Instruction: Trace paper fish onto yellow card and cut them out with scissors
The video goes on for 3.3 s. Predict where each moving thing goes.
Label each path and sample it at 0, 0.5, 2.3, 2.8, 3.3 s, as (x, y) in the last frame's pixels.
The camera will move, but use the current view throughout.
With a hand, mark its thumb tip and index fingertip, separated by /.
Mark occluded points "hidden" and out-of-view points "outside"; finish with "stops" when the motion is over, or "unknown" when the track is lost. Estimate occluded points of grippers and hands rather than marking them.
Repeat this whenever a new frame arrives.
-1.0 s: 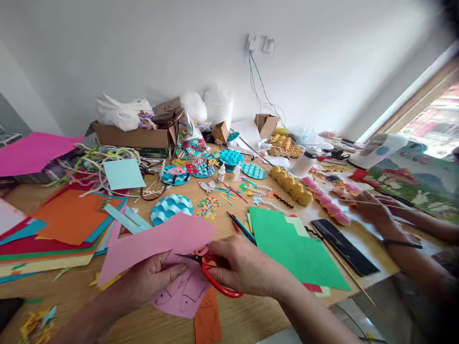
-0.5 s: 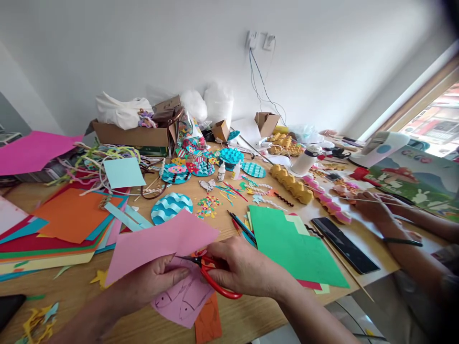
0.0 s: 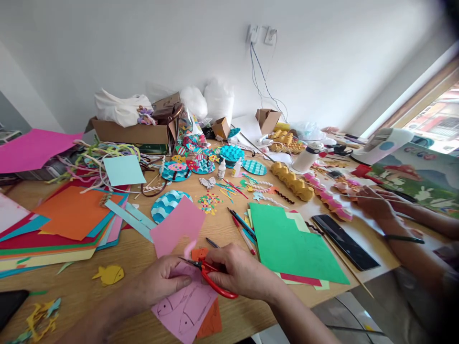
red-handled scissors: (204, 269) (224, 263) (243, 262) (272, 252) (331, 260)
large plain pink sheet: (178, 226) (178, 235) (28, 228) (72, 208) hidden
pink card piece with fish outlines: (185, 304) (195, 298) (200, 292) stops
left hand: (195, 281)/(202, 283) (203, 271)/(206, 266) (15, 214)/(15, 214) unknown
right hand: (210, 275)/(215, 279) (217, 276)/(220, 266) (232, 267)/(235, 261) (264, 249)/(266, 250) (323, 264)/(326, 267)

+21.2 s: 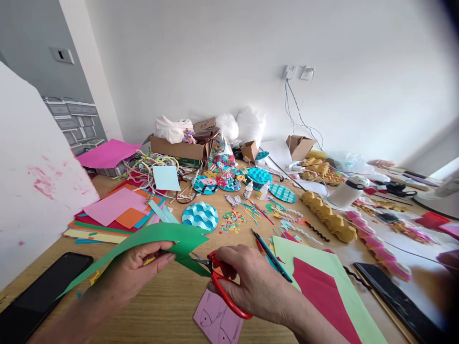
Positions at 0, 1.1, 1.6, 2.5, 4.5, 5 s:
red-handled scissors: (215, 271) (215, 292) (227, 286) (244, 256) (182, 294) (217, 265)
large green sheet: (133, 245) (159, 258) (160, 255) (173, 238) (127, 262) (96, 264)
green card piece with fish outlines: (192, 260) (202, 293) (202, 298) (206, 297) stops
left hand: (172, 256)/(175, 251) (189, 279)/(191, 286) (203, 274)/(195, 280) (146, 230)/(145, 224) (111, 263)/(107, 264) unknown
right hand: (210, 280)/(218, 279) (215, 293)/(223, 302) (221, 299)/(228, 294) (235, 261)/(236, 259) (191, 280)/(186, 294) (217, 270)/(214, 266)

